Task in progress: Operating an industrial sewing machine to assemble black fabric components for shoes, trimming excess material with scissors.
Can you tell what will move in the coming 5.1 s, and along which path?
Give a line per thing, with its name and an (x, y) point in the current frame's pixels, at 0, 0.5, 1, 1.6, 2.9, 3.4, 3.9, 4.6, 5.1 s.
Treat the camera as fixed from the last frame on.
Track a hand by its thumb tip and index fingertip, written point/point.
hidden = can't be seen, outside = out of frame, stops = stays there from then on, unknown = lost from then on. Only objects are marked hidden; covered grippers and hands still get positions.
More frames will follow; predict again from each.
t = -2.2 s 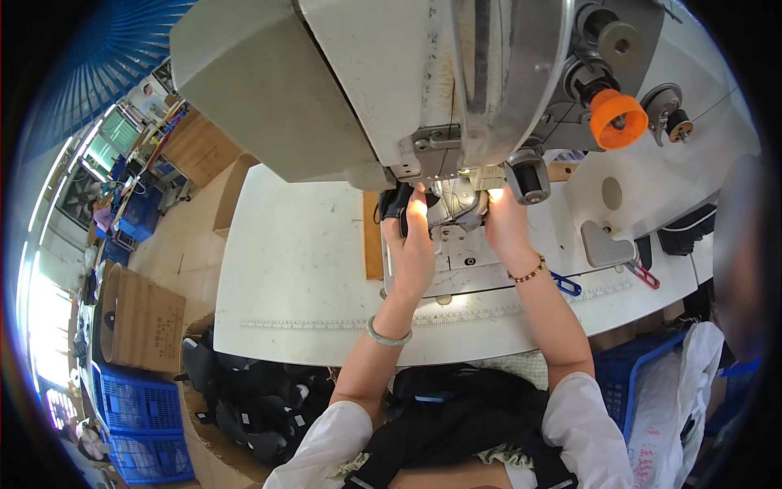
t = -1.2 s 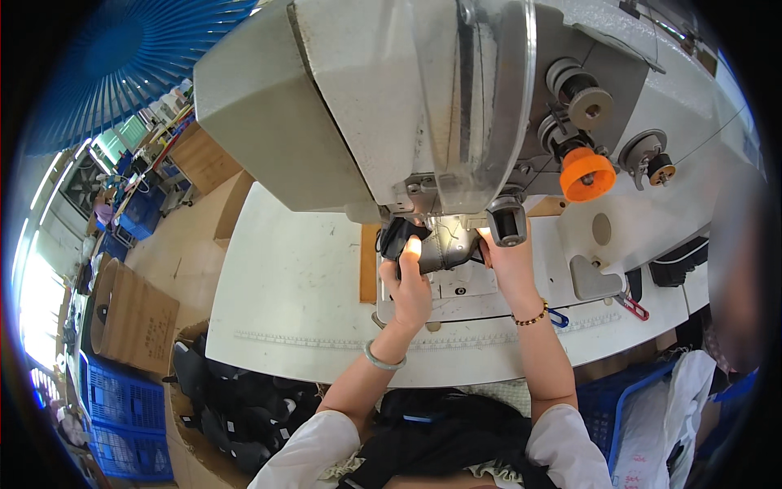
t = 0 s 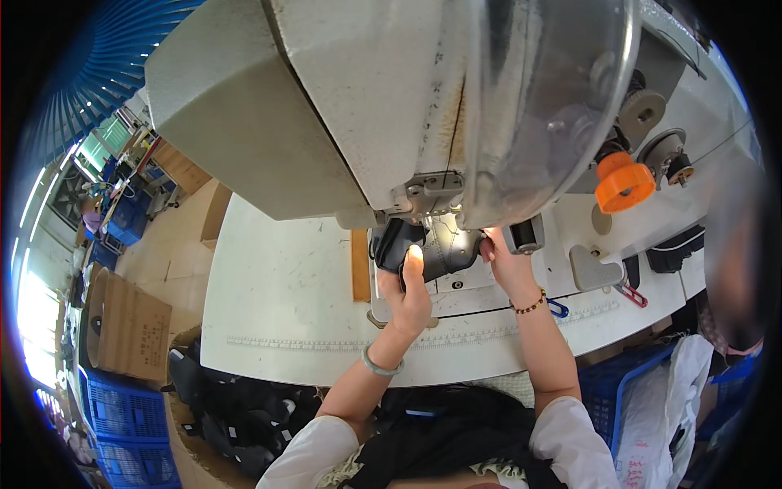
black shoe upper: (407, 243) (404, 244) (405, 244) (404, 242) (392, 242) (390, 240) (390, 238) (392, 237) (388, 229)
left hand: (413, 257)/(416, 245) (412, 255)/(412, 241) (410, 255)/(412, 241) (411, 252)/(415, 247) (408, 238)/(416, 231) (408, 236)/(414, 230) (403, 226)/(417, 230) (404, 218)/(413, 223) (403, 208)/(411, 217)
right hand: (482, 212)/(486, 234) (484, 215)/(485, 232) (480, 216)/(485, 237) (484, 214)/(482, 225) (483, 211)/(482, 217) (476, 224)/(473, 215) (483, 218)/(478, 200) (484, 224)/(479, 213) (479, 211)/(475, 201)

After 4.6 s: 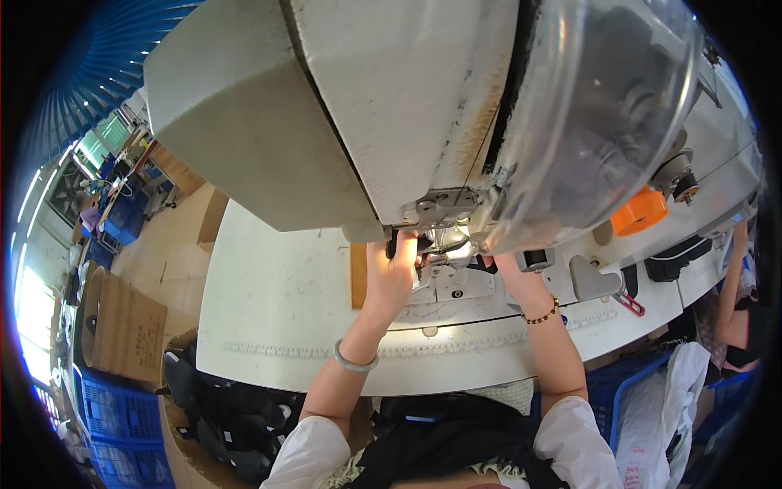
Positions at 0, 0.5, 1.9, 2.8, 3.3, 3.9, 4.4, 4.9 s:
black shoe upper: (392, 246) (389, 237) (317, 238) (402, 388) (410, 387) (410, 387) (410, 394) (415, 396)
blue thread snips: (563, 318) (563, 318) (563, 318) (563, 318) (524, 338) (471, 334) (477, 348) (479, 336)
left hand: (405, 227)/(414, 232) (404, 217)/(412, 226) (279, 215)/(292, 237) (388, 324)/(377, 320) (398, 325)/(382, 320) (399, 323)/(387, 318) (405, 321)/(415, 284) (450, 312)/(438, 319)
right hand: (485, 234)/(481, 222) (480, 220)/(476, 210) (443, 291)/(452, 272) (510, 323)/(508, 305) (524, 332)/(522, 304) (496, 336)/(487, 310) (504, 346)/(497, 322) (497, 343)/(492, 315)

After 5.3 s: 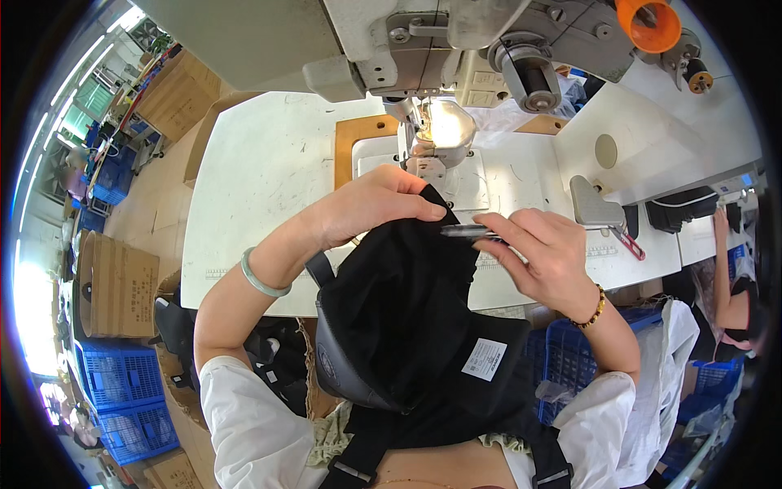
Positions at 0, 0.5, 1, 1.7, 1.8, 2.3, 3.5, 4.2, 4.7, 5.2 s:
black shoe upper: (400, 312) (399, 313) (391, 312) (365, 327) (365, 326) (361, 329) (362, 328) (363, 328) (362, 316) (195, 233)
blue thread snips: (477, 232) (503, 224) (491, 229) (389, 221) (385, 221) (356, 234) (368, 235) (380, 232) (410, 203) (558, 253)
left hand: (442, 212)/(442, 223) (438, 210)/(434, 224) (373, 265)/(378, 224) (340, 258)/(353, 239) (339, 259)/(352, 238) (338, 255)/(354, 237) (347, 249)/(364, 237) (348, 247)/(365, 237) (346, 238)/(364, 223) (146, 238)/(151, 236)
right hand: (487, 251)/(488, 218) (483, 246)/(493, 218) (460, 253)/(476, 224) (430, 228)/(400, 202) (425, 226)/(394, 205) (404, 224)/(384, 210) (409, 233)/(388, 212) (418, 237)/(399, 210) (429, 232)/(416, 187) (546, 256)/(550, 236)

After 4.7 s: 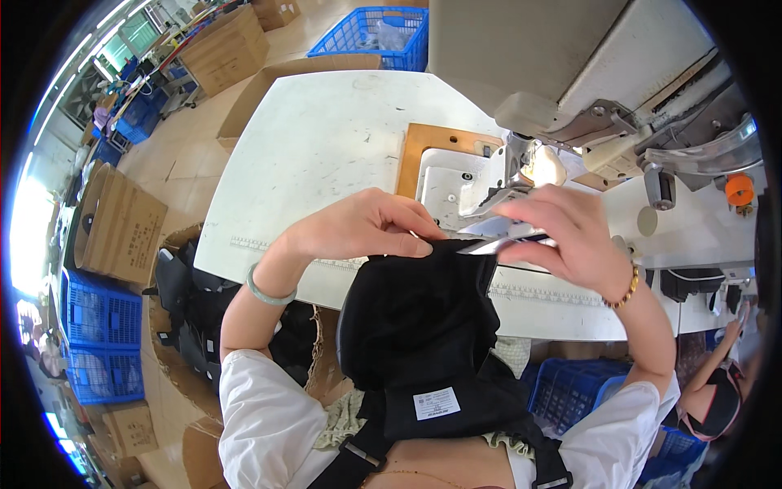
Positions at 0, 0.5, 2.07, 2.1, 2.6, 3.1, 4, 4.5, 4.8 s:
black shoe upper: (418, 330) (237, 201) hidden hidden hidden hidden hidden hidden hidden
black shoe upper: hidden hidden (183, 280) (183, 277) (142, 199) (368, 146) (384, 141) (354, 143) (337, 154)
blue thread snips: (507, 241) (584, 304) (575, 289) stops
left hand: (422, 253)/(437, 241) (180, 192)/(185, 191) (188, 303)/(176, 303) (191, 302)/(181, 301) (122, 214)/(127, 229) (358, 92)/(352, 112) (363, 201)/(371, 189) (347, 221)/(388, 227) (282, 207)/(303, 194)
right hand: (506, 267)/(509, 225) (571, 303)/(579, 287) (509, 227)/(525, 199) (511, 228)/(528, 200) (505, 233)/(519, 206) (396, 230)/(380, 216) (385, 188)/(391, 209) (384, 148)/(369, 155) (408, 154)/(377, 160)

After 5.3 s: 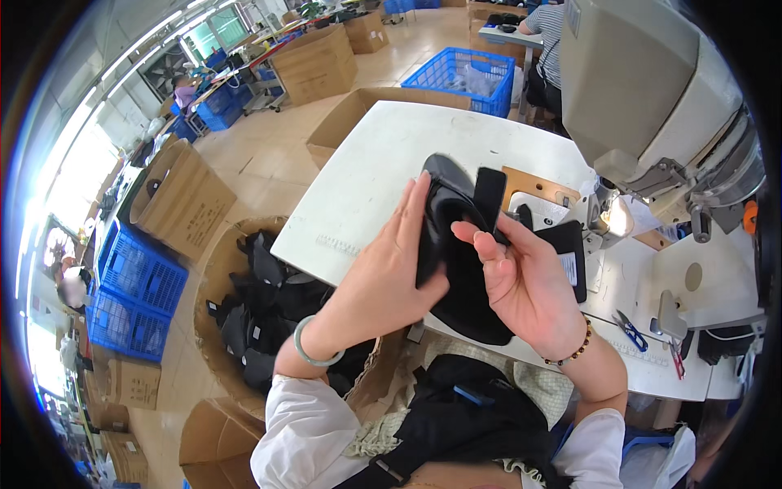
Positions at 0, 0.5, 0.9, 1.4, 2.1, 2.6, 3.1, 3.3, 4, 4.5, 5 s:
black shoe upper: (467, 257) (441, 311) (461, 316) (466, 309) (470, 315) (464, 316) (467, 317) (470, 319) stops
left hand: (432, 263)/(431, 182) (426, 252)/(431, 232) (447, 255)/(460, 238) (457, 240)/(461, 234) (452, 243)/(456, 235) (450, 250)/(440, 238) (448, 265)/(440, 246) (463, 258)/(463, 230) (453, 255)/(459, 234) (454, 266)/(461, 238) (455, 255)/(461, 240)
right hand: (514, 211)/(468, 217) (467, 295)/(488, 264) (511, 243)/(503, 218) (492, 248)/(491, 240) (485, 244)/(496, 229) (477, 232)/(475, 225) (465, 247)/(475, 233) (471, 246)/(481, 235) (475, 250)/(483, 239) (467, 252)/(476, 246) (480, 254)/(484, 238)

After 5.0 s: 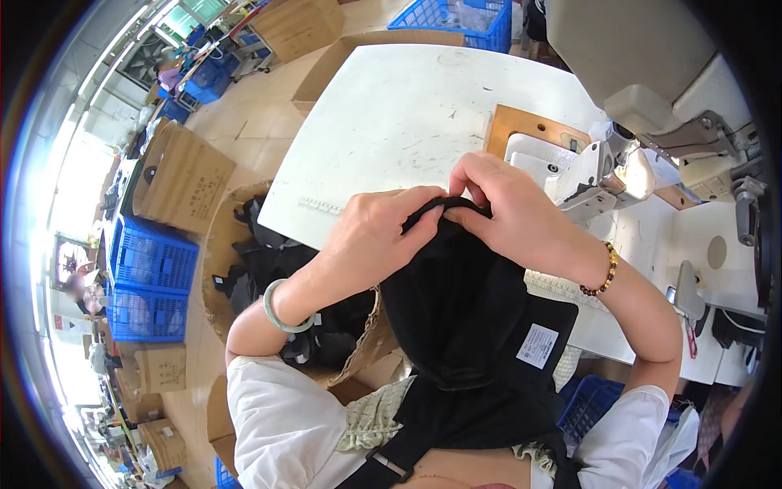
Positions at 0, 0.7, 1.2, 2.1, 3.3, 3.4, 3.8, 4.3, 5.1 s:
black shoe upper: (457, 296) (448, 281) (443, 90) (443, 109) (533, 107) (525, 105) (534, 121) (537, 129) (545, 157)
left hand: (433, 214)/(441, 196) (431, 202)/(421, 188) (402, 119)/(421, 65) (418, 128)/(442, 116) (582, 105)/(575, 88) (570, 100)/(570, 92) (576, 111)/(591, 116) (576, 117)/(584, 138) (585, 160)/(581, 145)
right hand: (463, 212)/(467, 193) (463, 191)/(463, 174) (475, 122)/(470, 108) (509, 188)/(517, 157) (631, 129)/(624, 134) (637, 135)/(625, 140) (634, 144)/(623, 162) (631, 156)/(636, 185) (613, 197)/(618, 190)

